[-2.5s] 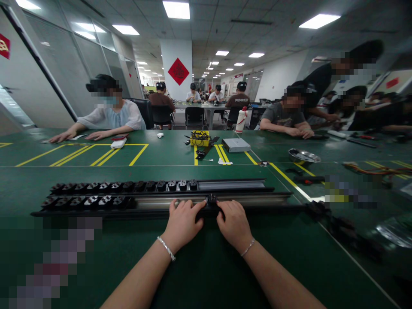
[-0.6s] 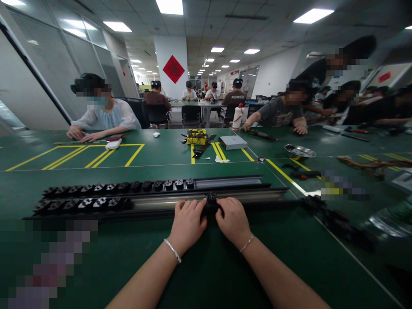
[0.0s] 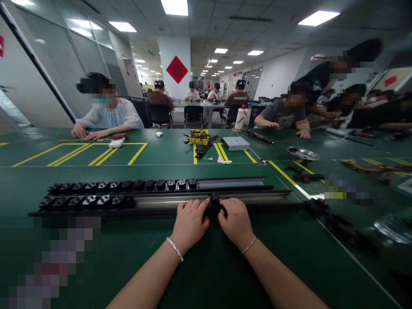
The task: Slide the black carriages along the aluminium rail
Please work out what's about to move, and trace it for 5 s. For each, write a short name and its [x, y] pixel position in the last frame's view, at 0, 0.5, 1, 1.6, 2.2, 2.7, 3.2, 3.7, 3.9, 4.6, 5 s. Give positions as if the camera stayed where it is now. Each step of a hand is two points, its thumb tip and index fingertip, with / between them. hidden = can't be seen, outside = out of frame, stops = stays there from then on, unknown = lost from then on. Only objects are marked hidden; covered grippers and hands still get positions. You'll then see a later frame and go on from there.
black carriage block: [214, 198] [215, 198] [216, 198] [217, 198] [217, 198] [218, 197] [219, 197] [220, 198] [221, 198] stops
left hand: [206, 216]/[209, 201] [206, 216]/[210, 201] [206, 216]/[210, 201] [206, 216]/[211, 201] [207, 216]/[211, 201] [210, 216]/[214, 201] [213, 217]/[214, 202] [214, 217]/[216, 202] stops
right hand: [223, 210]/[218, 204] [223, 210]/[219, 207] [224, 209]/[220, 205] [229, 209]/[221, 205] [231, 209]/[222, 202] [235, 213]/[222, 201] [235, 212]/[222, 202] [236, 211]/[225, 202] [237, 211]/[225, 202] stops

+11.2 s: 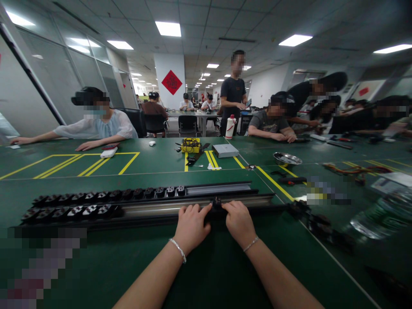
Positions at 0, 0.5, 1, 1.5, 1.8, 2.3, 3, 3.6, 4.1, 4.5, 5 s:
right hand: [230, 211]/[221, 208] [229, 210]/[221, 208] [230, 210]/[221, 208] [230, 210]/[222, 208] [230, 210]/[222, 208] [231, 210]/[222, 209] [233, 209]/[224, 208] [234, 209]/[226, 209] [235, 209]/[226, 208] [235, 210]/[226, 207] [238, 213]/[225, 205]

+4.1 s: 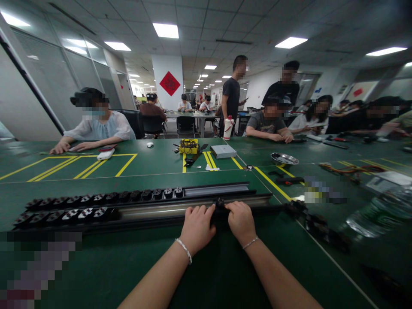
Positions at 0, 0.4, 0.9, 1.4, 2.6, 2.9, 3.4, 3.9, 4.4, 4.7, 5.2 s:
left hand: [213, 225]/[215, 207] [213, 225]/[216, 207] [213, 224]/[216, 207] [213, 224]/[216, 207] [216, 221]/[219, 207] [217, 221]/[220, 207] [217, 221]/[221, 207] [218, 221]/[221, 206] [221, 221]/[223, 206] stops

